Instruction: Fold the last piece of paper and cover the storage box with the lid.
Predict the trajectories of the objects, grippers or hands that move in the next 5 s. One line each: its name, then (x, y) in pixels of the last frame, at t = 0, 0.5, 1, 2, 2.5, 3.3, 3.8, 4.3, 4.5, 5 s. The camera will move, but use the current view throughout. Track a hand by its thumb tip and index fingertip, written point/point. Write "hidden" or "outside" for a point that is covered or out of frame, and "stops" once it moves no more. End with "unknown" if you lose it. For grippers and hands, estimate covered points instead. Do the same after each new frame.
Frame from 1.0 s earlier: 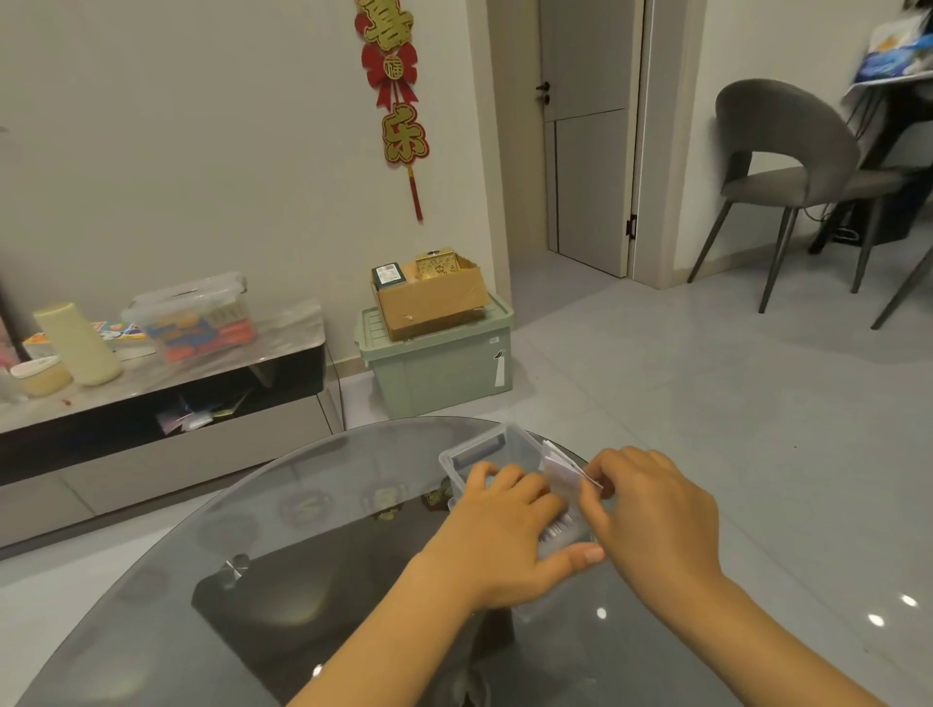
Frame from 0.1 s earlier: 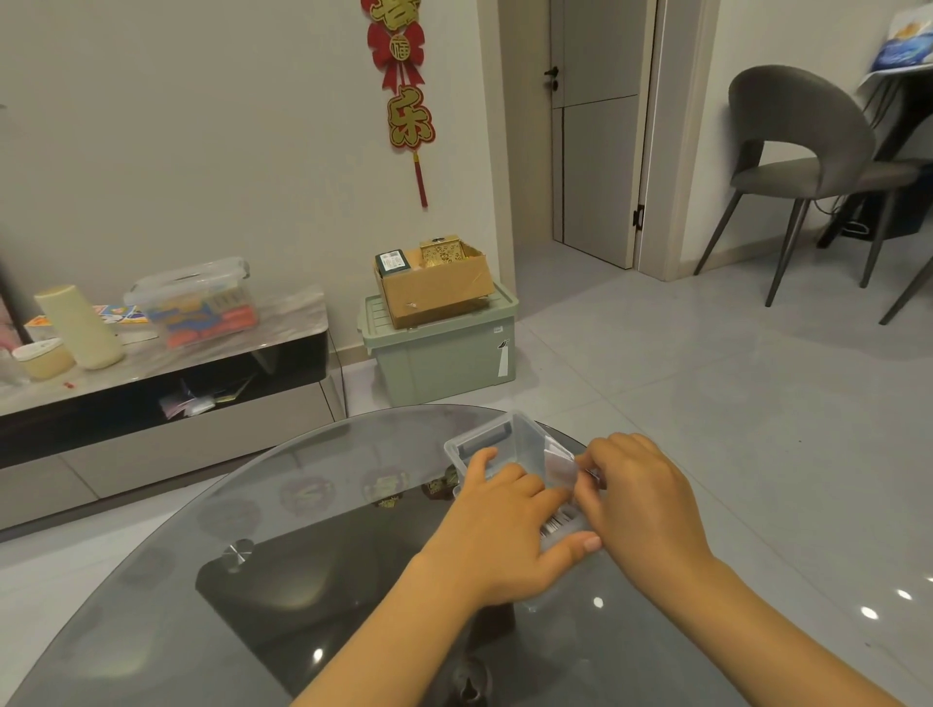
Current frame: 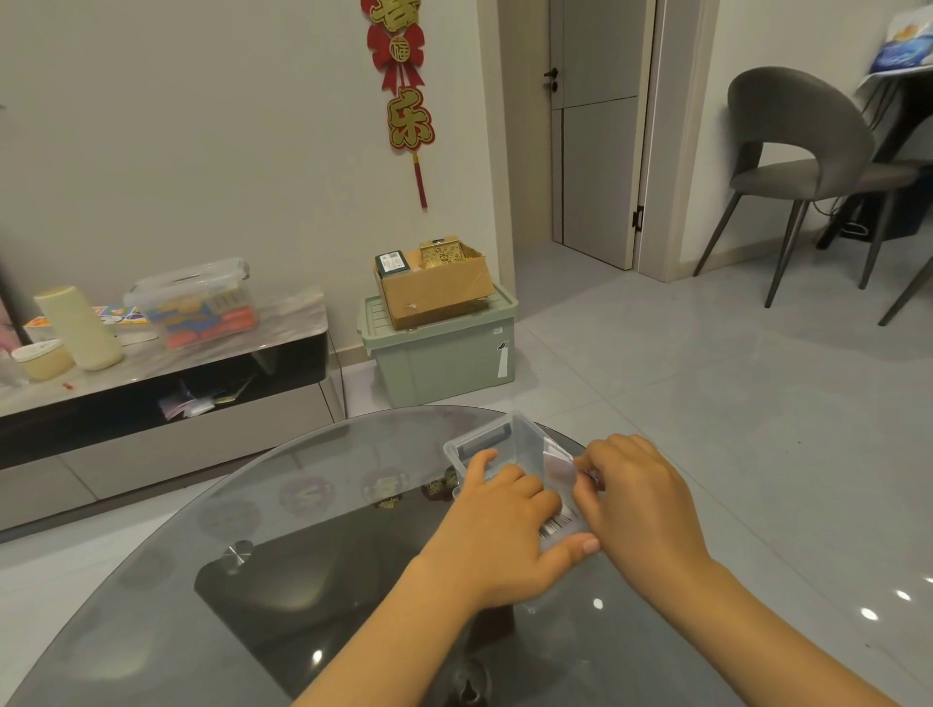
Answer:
clear plastic storage box: (518, 472) (523, 473) (530, 477) (315, 570) (298, 613) (296, 653) (292, 649) (307, 629) (303, 632) (337, 503)
clear plastic lid: hidden hidden hidden (513, 531) (519, 535) (375, 589) (282, 587) (303, 575) (296, 577) (334, 469)
left hand: (597, 534)/(553, 521) (601, 532)/(560, 500) (597, 545)/(577, 478) (327, 699)/(388, 638) (357, 640)/(368, 584) (253, 580)/(259, 550) (193, 609)/(191, 662) (213, 599)/(213, 606) (206, 595)/(183, 594) (263, 477)/(247, 484)
right hand: (589, 501)/(594, 491) (571, 469)/(566, 479) (588, 481)/(572, 453) (484, 573)/(482, 546) (512, 586)/(487, 562) (471, 502)/(442, 477) (362, 561)/(349, 529) (374, 547)/(376, 524) (373, 547)/(373, 530) (392, 448)/(390, 440)

